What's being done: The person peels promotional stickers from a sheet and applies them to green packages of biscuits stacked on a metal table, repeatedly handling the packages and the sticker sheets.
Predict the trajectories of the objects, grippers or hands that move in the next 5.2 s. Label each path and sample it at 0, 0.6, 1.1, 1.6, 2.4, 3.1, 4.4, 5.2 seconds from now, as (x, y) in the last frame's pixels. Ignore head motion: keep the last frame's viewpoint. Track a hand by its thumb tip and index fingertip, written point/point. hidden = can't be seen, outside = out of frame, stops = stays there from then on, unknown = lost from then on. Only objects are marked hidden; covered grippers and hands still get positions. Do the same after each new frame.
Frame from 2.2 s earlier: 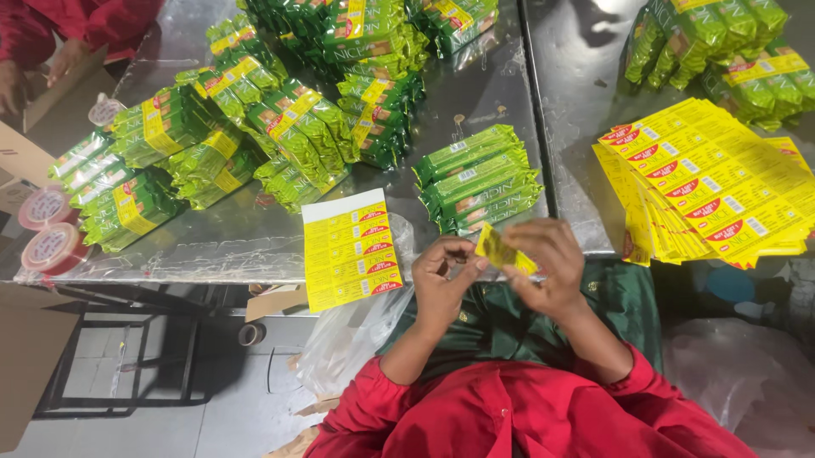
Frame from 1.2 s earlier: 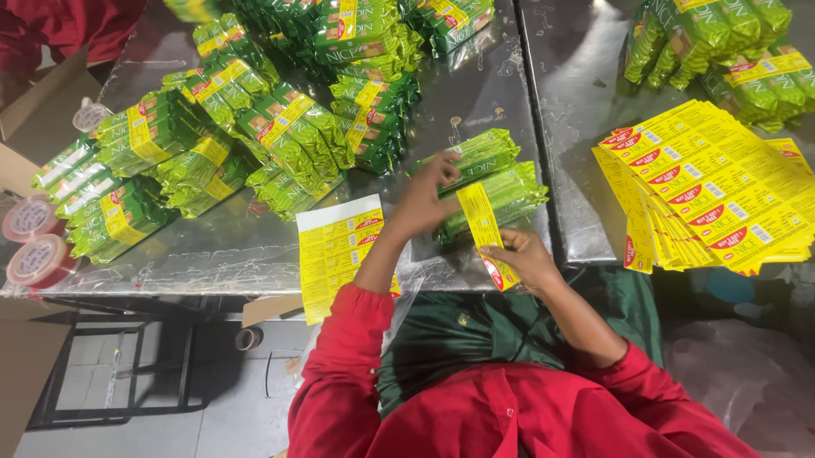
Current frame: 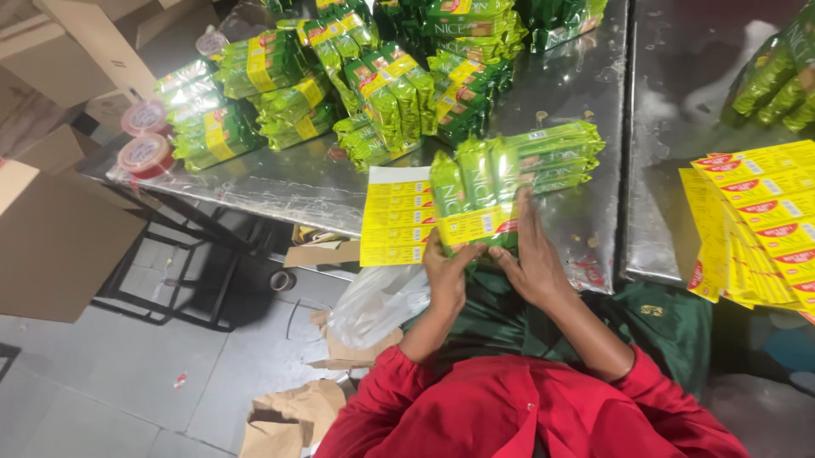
yellow sticker sheet with white backing: (396, 218) (396, 218) (396, 218) (432, 231) (430, 181) (454, 224) (448, 203) (406, 204)
yellow promotional sticker: (478, 226) (313, 155) (311, 129) stops
bundle of green biscuit packs: (475, 197) (309, 159) (304, 134) stops
yellow promotional sticker: hidden hidden hidden hidden hidden (463, 250) (638, 175) (530, 264)
left hand: (477, 244)/(461, 225) (348, 182)/(297, 178) (367, 167)/(336, 159) (406, 198)/(388, 166) (376, 161)/(367, 150) (457, 270)/(455, 255) (391, 227)/(362, 196) (524, 247)/(507, 209)
right hand: (488, 248)/(524, 187) (615, 218)/(636, 190) (730, 230)/(776, 213) (523, 232)/(522, 200) (524, 210)/(528, 186) (470, 254)/(467, 238) (664, 189)/(648, 183) (550, 239)/(552, 234)

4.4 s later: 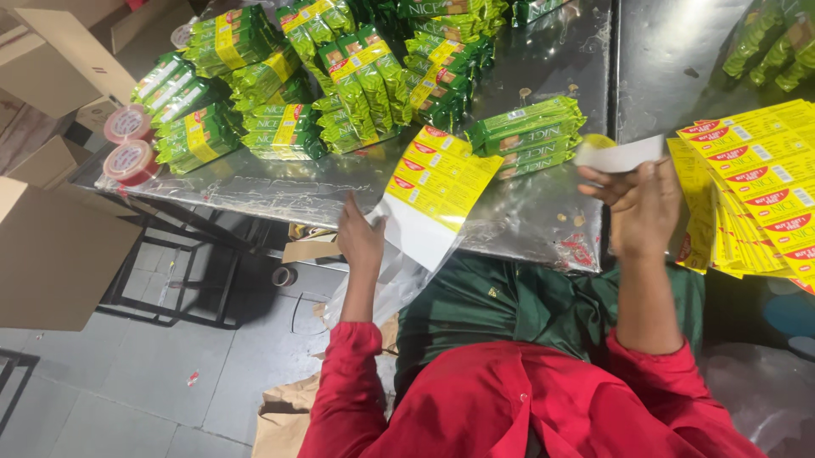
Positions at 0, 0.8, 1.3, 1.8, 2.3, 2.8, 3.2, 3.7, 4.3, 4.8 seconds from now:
yellow sticker sheet with white backing: (436, 193) (393, 197) (393, 197) (393, 197) (393, 197) (393, 197) (393, 197) (393, 197) (393, 197) (398, 191)
yellow promotional sticker: (620, 153) (519, 249) (564, 237) (571, 246) (563, 244) (521, 197) (523, 187) (496, 194) (273, 146) (264, 111)
bundle of green biscuit packs: (526, 137) (526, 137) (526, 137) (542, 182) (539, 188) (528, 167) (530, 170) (503, 174) (266, 144) (258, 115)
left hand: (381, 221)/(349, 192) (511, 232)/(492, 196) (482, 172)/(462, 121) (521, 235)/(527, 193) (526, 240)/(537, 208) (498, 196)/(507, 147) (504, 205)/(487, 141) (497, 222)/(459, 181) (296, 175)/(251, 174) (406, 215)/(386, 191)
right hand: (646, 165)/(630, 160) (538, 222)/(539, 217) (570, 211)/(567, 192) (561, 212)/(571, 195) (556, 206)/(569, 192) (527, 214)/(548, 182) (544, 200)/(560, 179) (491, 248)/(511, 191) (443, 254)/(441, 221) (436, 237)/(432, 193)

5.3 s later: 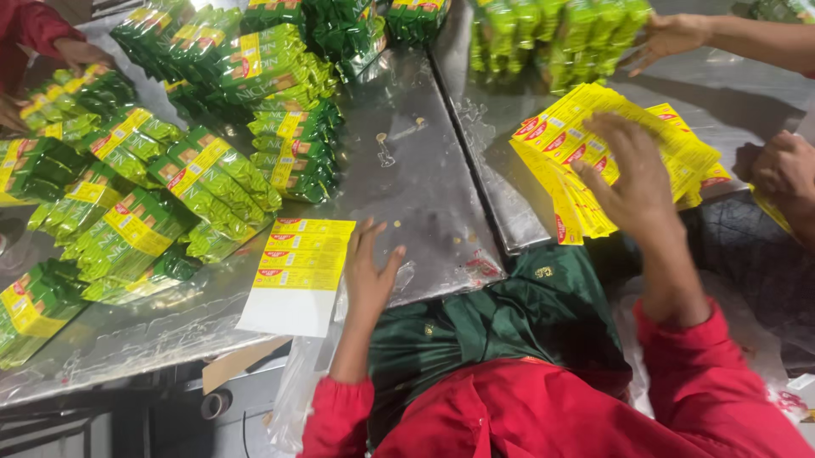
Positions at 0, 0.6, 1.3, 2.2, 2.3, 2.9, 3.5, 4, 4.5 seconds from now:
bundle of green biscuit packs: (143, 277) (143, 277) (143, 277) (118, 306) (114, 297) (79, 259) (36, 249) outside outside
yellow promotional sticker: (135, 229) (135, 229) (135, 229) (135, 229) (135, 229) (67, 208) (17, 195) outside outside
bundle of green biscuit packs: (127, 233) (127, 233) (127, 233) (127, 233) (127, 233) (68, 212) (13, 199) outside outside
green biscuit bundle with yellow band: hidden outside (484, 55) (338, 168) (332, 168) (272, 177) (193, 178) (148, 182) (157, 193)
green biscuit bundle with yellow band: hidden hidden hidden (468, 110) (468, 110) (468, 110) (468, 110) (468, 110) (454, 124)
stack of banded green biscuit bundles: (214, 184) (214, 184) (214, 184) (214, 184) (214, 184) (158, 179) (99, 171) (42, 193) (42, 193)
left hand: (401, 249)/(382, 225) (412, 185)/(395, 164) (424, 197)/(406, 172) (227, 272)/(136, 292) (224, 268)/(133, 285) (175, 241)/(110, 249) (123, 236)/(65, 238) (149, 251)/(86, 242) (166, 252)/(133, 256)
right hand: (573, 165)/(588, 124) outside (502, 54)/(507, 47) (350, 195)/(355, 148) (342, 196)/(347, 149) (284, 206)/(289, 158) (214, 221)/(213, 162) (169, 234)/(159, 173) (378, 126)/(414, 92)

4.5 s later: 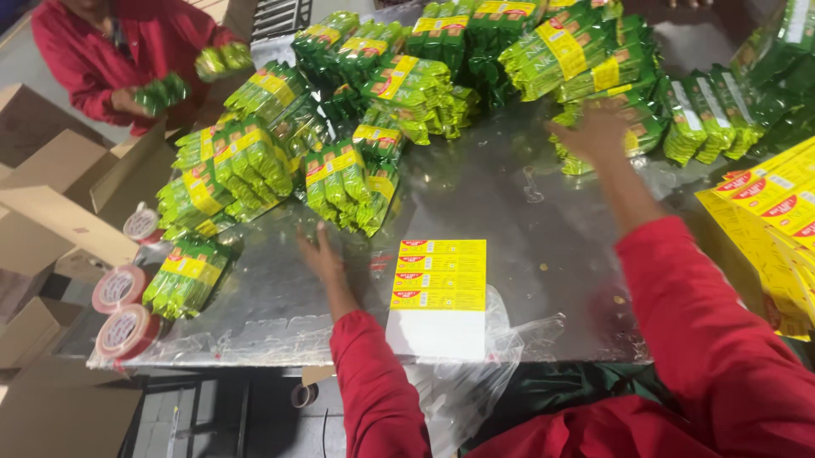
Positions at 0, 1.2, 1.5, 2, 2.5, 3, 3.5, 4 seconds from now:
green biscuit bundle with yellow band: (609, 134) (351, 224) (275, 240) (256, 228) (278, 228) stops
bundle of green biscuit packs: (711, 117) (711, 117) (711, 117) (711, 117) (711, 117) (711, 117) (692, 103) (579, 158)
bundle of green biscuit packs: hidden hidden hidden outside outside outside outside (667, 71)
bundle of green biscuit packs: hidden hidden hidden hidden outside outside outside (710, 116)
bundle of green biscuit packs: hidden hidden hidden hidden (799, 92) (811, 100) (791, 114) (675, 158)
left hand: (325, 221)/(295, 220) (264, 256)/(260, 244) (252, 258)/(233, 265) (300, 223)/(260, 228) (293, 221)/(254, 223) (615, 121)/(605, 100) (688, 105)/(647, 75) (571, 146)/(533, 121)
right hand: (543, 126)/(586, 94) (366, 269)/(342, 221) (325, 270)/(289, 243) (737, 30)/outside outside outside outside/(812, 49) (699, 72)/(669, 97)

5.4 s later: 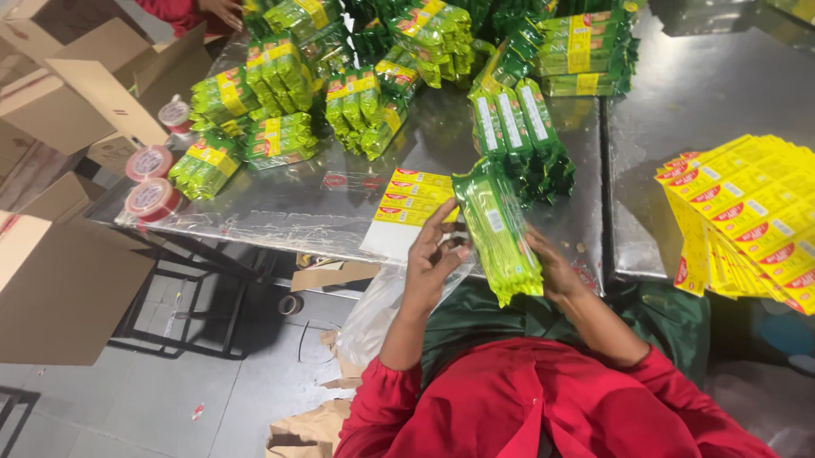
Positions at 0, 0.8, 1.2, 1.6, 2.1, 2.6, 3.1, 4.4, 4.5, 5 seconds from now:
bundle of green biscuit packs: (497, 232) (490, 226) (507, 215) (530, 228) (535, 188) (537, 187) (551, 117) stops
bundle of green biscuit packs: (512, 121) (512, 121) (512, 121) (521, 123) (526, 98) (529, 90) (528, 201) (575, 152) stops
bundle of green biscuit packs: (528, 165) (528, 165) (528, 165) (528, 165) (528, 165) (528, 165) (528, 165) (531, 104) (530, 104) (556, 84)
left hand: (468, 253)/(452, 203) (480, 256)/(448, 208) (483, 236)/(462, 188) (518, 254)/(521, 197) (535, 216)/(521, 167) (538, 213)/(517, 159) (503, 212)/(498, 180) (537, 215)/(529, 168) (543, 209)/(533, 164) (558, 209)/(546, 164)
right hand: (525, 236)/(504, 214) (499, 301)/(505, 227) (535, 247)/(526, 208) (507, 177)/(513, 139) (525, 151)/(521, 116) (540, 119)/(553, 77) (568, 296)/(560, 221) (528, 146)/(540, 94) (530, 144)/(536, 95) (560, 130)/(554, 77)

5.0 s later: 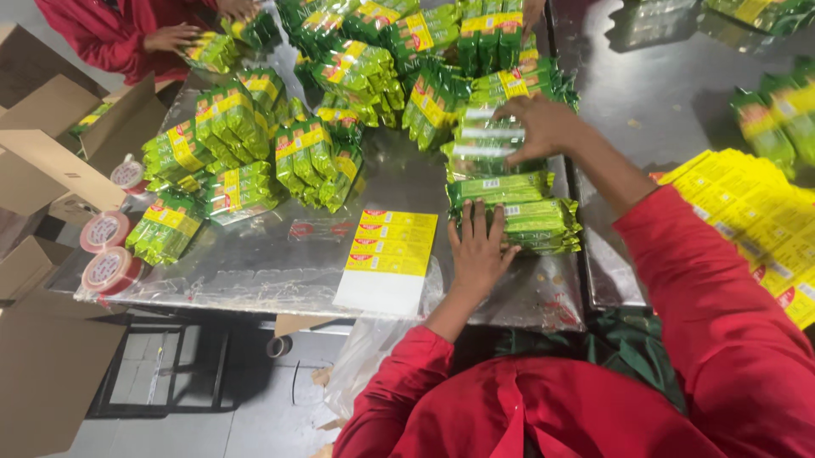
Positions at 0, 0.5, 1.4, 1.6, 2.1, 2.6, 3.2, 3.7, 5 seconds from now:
yellow sticker sheet with white backing: (387, 262) (387, 262) (387, 262) (387, 262) (387, 262) (387, 262) (387, 262) (387, 262) (390, 279)
bundle of green biscuit packs: (499, 191) (499, 191) (499, 191) (499, 191) (499, 191) (488, 153) (495, 144) (530, 131) (517, 134)
bundle of green biscuit packs: (535, 225) (535, 225) (535, 225) (535, 225) (535, 225) (500, 172) (513, 166) (534, 157) (522, 158)
bundle of green biscuit packs: (494, 134) (552, 222) (516, 256) (519, 255) (522, 253) (530, 212) (528, 189) stops
bundle of green biscuit packs: (490, 164) (490, 164) (490, 164) (491, 161) (490, 149) (603, 156) (507, 298) (534, 219) (518, 226)
left hand: (517, 248)/(499, 206) (513, 243)/(510, 219) (497, 278)/(465, 229) (499, 280)/(466, 231) (504, 277)/(470, 230) (519, 228)/(472, 186) (505, 250)/(507, 239) (497, 162)/(492, 138) (338, 310)/(340, 309)
right hand: (508, 170)/(496, 118) (572, 293)/(556, 191) (523, 228)/(516, 188) (515, 173)/(525, 148) (512, 165)/(498, 131) (618, 189)/(646, 148) (546, 313)/(517, 269) (546, 243)/(533, 201) (420, 326)/(397, 294)

